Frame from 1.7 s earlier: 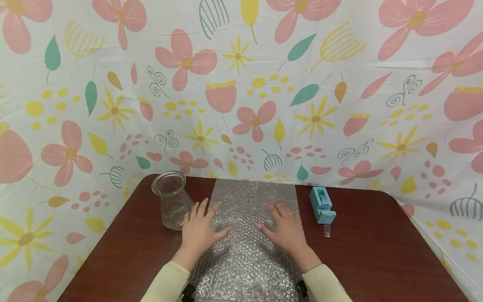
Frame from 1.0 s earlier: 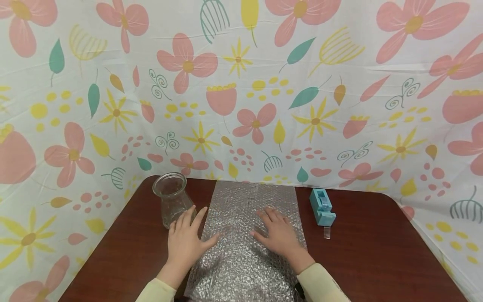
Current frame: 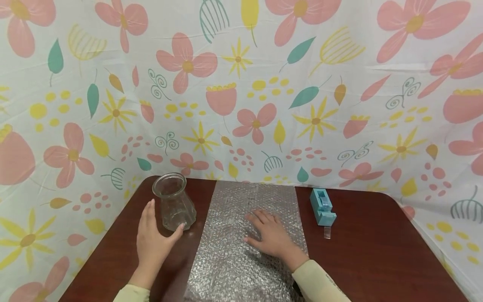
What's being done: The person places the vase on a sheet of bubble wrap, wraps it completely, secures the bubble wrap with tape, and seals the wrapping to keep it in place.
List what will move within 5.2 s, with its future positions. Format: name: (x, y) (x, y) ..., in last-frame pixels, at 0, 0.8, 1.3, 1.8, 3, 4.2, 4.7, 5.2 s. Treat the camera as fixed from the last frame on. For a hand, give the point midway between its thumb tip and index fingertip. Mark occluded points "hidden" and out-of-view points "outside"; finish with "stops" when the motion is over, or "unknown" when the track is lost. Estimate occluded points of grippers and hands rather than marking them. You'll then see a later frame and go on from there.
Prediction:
clear glass vase: (175, 203) (175, 202) (175, 202) (175, 202) (176, 203) (206, 210) (225, 221) (234, 230)
left hand: (175, 213) (176, 206) (179, 204) (180, 205) (182, 210) (206, 217) (221, 228) (230, 233)

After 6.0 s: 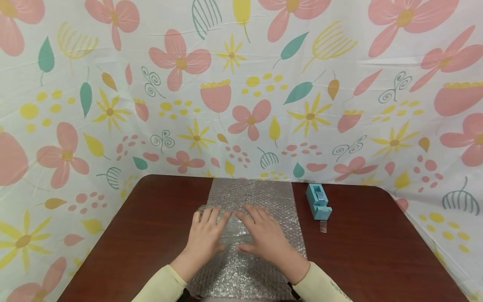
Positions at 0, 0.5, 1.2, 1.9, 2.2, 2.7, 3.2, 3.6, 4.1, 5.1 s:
clear glass vase: (233, 228) (235, 229) (239, 231) (241, 247) (242, 257) (243, 264) (244, 261) (245, 257) stops
left hand: (236, 230) (238, 230) (245, 232) (244, 250) (245, 260) (247, 266) (248, 261) (249, 258) stops
right hand: (245, 230) (247, 231) (254, 231) (258, 247) (258, 256) (259, 264) (259, 260) (260, 256) (259, 254) (264, 284)

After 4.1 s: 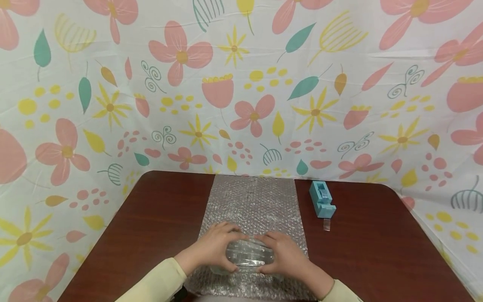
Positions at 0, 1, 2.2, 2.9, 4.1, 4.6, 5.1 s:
clear glass vase: (247, 254) (245, 255) (245, 255) (247, 252) (248, 243) (249, 238) (249, 236)
left hand: (252, 253) (252, 253) (252, 253) (252, 250) (257, 245) (256, 236) (255, 230)
right hand: (262, 253) (266, 284) (264, 264) (263, 255) (264, 243) (270, 276) (264, 274)

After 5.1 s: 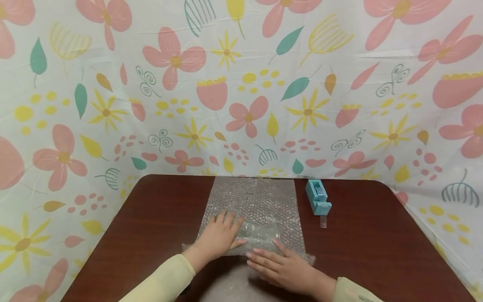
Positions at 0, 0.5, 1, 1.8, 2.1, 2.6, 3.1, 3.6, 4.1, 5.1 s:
left hand: (252, 229) (252, 235) (253, 232) (258, 240) (260, 247) (257, 247) (258, 247) (260, 247) (258, 243) (258, 242)
right hand: (261, 271) (259, 244) (262, 237) (263, 231) (262, 227) (263, 225) (263, 222) (264, 222) (269, 208) (264, 234)

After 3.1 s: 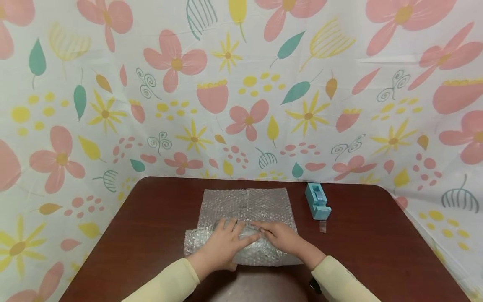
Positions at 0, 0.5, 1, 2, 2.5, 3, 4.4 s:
left hand: (257, 252) (259, 251) (257, 247) (257, 246) (264, 236) (258, 237) (259, 248)
right hand: (262, 226) (263, 226) (269, 212) (264, 238) (267, 226) (266, 222) (267, 227)

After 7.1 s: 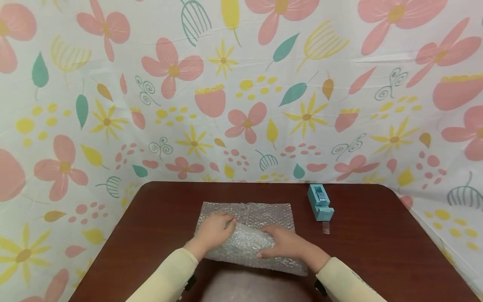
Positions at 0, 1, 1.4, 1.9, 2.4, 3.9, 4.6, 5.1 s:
left hand: (244, 220) (249, 225) (247, 232) (246, 240) (245, 244) (245, 231) (247, 226) (248, 228)
right hand: (265, 244) (265, 235) (265, 235) (265, 238) (264, 233) (272, 227) stops

